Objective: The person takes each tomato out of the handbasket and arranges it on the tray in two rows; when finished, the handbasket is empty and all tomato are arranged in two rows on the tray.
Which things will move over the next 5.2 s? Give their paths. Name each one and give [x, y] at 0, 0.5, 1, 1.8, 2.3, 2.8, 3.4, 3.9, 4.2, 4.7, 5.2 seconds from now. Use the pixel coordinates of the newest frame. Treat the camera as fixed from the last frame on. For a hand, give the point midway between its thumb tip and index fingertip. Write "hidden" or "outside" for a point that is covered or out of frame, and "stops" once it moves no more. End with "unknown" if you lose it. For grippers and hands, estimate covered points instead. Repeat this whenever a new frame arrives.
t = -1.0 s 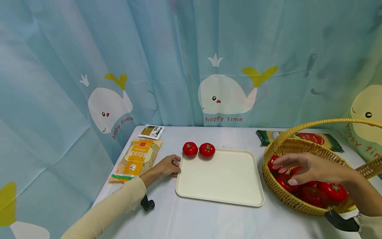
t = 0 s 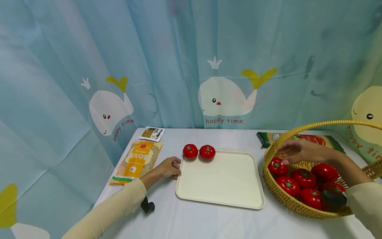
red tomato: [278, 167] [278, 166] [278, 166] [277, 165] [278, 165] [280, 161] [282, 161] [285, 163] [290, 167] [293, 172] [289, 175]
right hand: [289, 156] [284, 159] [282, 162] [282, 165] [283, 162] [287, 156] [288, 156] [290, 158] [295, 161] [298, 166] [295, 169]

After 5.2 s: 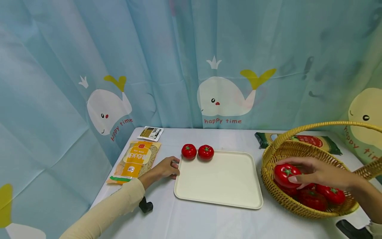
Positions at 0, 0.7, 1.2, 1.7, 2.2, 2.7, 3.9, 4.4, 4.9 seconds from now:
red tomato: [288, 175] [271, 175] [262, 178] [247, 177] [237, 173] [233, 165] [225, 156] stops
right hand: [293, 170] [276, 170] [268, 174] [253, 176] [242, 172] [237, 164] [230, 154] stops

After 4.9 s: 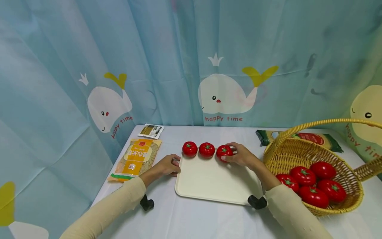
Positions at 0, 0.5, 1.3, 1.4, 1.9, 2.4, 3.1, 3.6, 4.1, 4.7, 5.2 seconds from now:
right hand: [231, 152] [231, 153] [230, 151] [229, 150] [230, 151] [230, 151] [231, 150] [236, 150] [239, 158] [267, 175] [288, 170]

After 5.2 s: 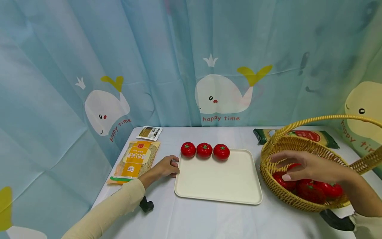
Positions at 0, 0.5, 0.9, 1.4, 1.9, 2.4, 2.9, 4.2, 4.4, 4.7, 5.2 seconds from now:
red tomato: [297, 171] [297, 171] [297, 171] [301, 173] [299, 173] [291, 165] [288, 163] stops
right hand: [285, 167] [296, 156] [299, 158] [301, 161] [300, 165] [297, 164] [293, 163] [292, 158] stops

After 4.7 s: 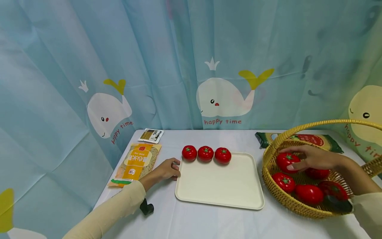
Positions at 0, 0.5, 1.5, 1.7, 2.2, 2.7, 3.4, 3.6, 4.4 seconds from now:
red tomato: [288, 163] [289, 165] [284, 178] [279, 176] [270, 175] [257, 178] [245, 169] [242, 167] [238, 165]
right hand: [292, 160] [293, 162] [287, 175] [283, 174] [274, 172] [262, 175] [249, 167] [246, 165] [244, 160]

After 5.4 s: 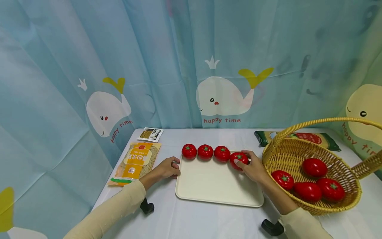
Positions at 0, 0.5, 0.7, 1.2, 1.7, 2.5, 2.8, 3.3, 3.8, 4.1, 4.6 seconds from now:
right hand: [246, 156] [245, 157] [245, 157] [246, 155] [247, 153] [246, 152] [247, 152] [248, 154] [248, 164] [247, 171] [264, 180]

